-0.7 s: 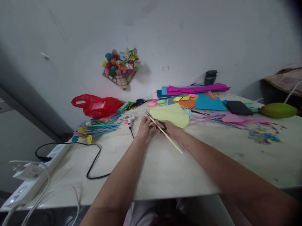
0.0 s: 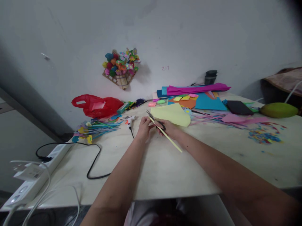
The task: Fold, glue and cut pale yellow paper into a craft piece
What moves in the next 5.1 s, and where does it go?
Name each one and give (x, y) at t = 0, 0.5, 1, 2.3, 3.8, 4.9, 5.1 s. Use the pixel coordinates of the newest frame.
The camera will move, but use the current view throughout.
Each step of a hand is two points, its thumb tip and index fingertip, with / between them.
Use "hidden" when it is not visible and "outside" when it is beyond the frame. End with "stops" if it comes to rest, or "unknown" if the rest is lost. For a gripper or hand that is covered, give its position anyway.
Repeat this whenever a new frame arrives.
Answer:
black-handled scissors: (157, 122) (157, 121) (159, 118) (157, 127) (159, 125) (164, 126) (164, 126)
narrow pale yellow paper strip: (166, 134) (155, 128) (146, 127) (165, 141) (156, 133) hidden hidden
left hand: (151, 118)/(149, 120) (140, 116)/(139, 118) (135, 116)/(134, 117) (153, 117)/(152, 121) (142, 116)/(142, 119) (156, 119)/(154, 124) (155, 119)/(153, 124)
right hand: (154, 123)/(154, 126) (155, 123)/(157, 126) (157, 119)/(158, 122) (155, 125)/(156, 128) (153, 133)/(156, 135) (186, 109)/(186, 110) (195, 108)/(193, 109)

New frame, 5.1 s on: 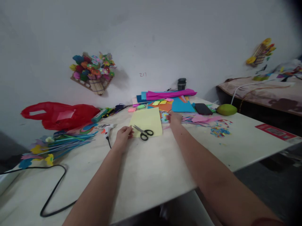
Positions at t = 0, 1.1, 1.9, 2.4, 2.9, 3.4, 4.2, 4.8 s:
black-handled scissors: (143, 132) (143, 131) (161, 117) (163, 119) (166, 120) stops
pale yellow paper sheet: (147, 122) (147, 122) (147, 122) (145, 123) (142, 122) (136, 122) stops
left hand: (133, 126)/(132, 131) (127, 134)/(126, 132) (127, 135)/(125, 132) (125, 134)/(126, 130) (121, 133)/(123, 130) (117, 130)/(118, 129) (136, 135)/(137, 136) (139, 137)/(138, 136)
right hand: (170, 112)/(169, 113) (146, 136)/(144, 128) (164, 118)/(164, 115) (165, 120)/(166, 119) (139, 139)/(141, 132) (143, 133)/(143, 134) (144, 133)/(144, 134) (151, 133)/(152, 132)

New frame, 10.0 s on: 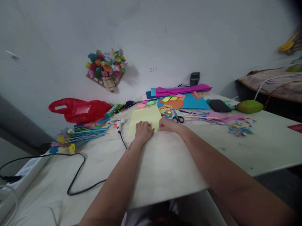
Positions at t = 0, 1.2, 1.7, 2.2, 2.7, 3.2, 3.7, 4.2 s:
right hand: (159, 130)/(161, 130) (165, 130)/(168, 130) (165, 130)/(167, 130) (161, 125)/(161, 124) (156, 129)/(155, 129) (157, 130)/(156, 130) (162, 129)/(160, 129) (162, 125)/(161, 126)

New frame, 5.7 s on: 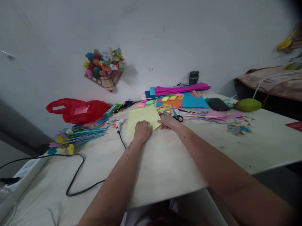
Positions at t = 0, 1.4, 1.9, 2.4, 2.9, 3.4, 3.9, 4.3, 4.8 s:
pale yellow paper sheet: (144, 118) (152, 113) (149, 115) stops
left hand: (151, 127)/(148, 123) (152, 128)/(150, 126) (151, 127)/(149, 128) (150, 128)/(150, 130) (150, 131)/(149, 128) (149, 131)/(147, 130) stops

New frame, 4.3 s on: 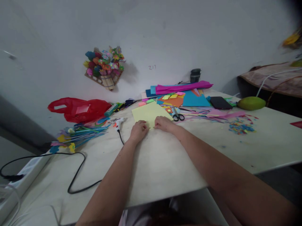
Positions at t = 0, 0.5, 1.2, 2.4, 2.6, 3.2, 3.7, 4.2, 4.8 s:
left hand: (147, 129)/(147, 130) (147, 129)/(146, 130) (147, 129)/(146, 126) (149, 128)/(146, 125) (149, 128)/(146, 125) (145, 129)/(143, 131) (142, 132)/(140, 131) (141, 133)/(139, 133) (140, 133)/(139, 134)
right hand: (155, 127)/(156, 127) (153, 127)/(156, 127) (152, 127)/(156, 126) (154, 126)/(156, 119) (155, 126)/(156, 118) (151, 128)/(147, 127) (148, 130)/(147, 131) stops

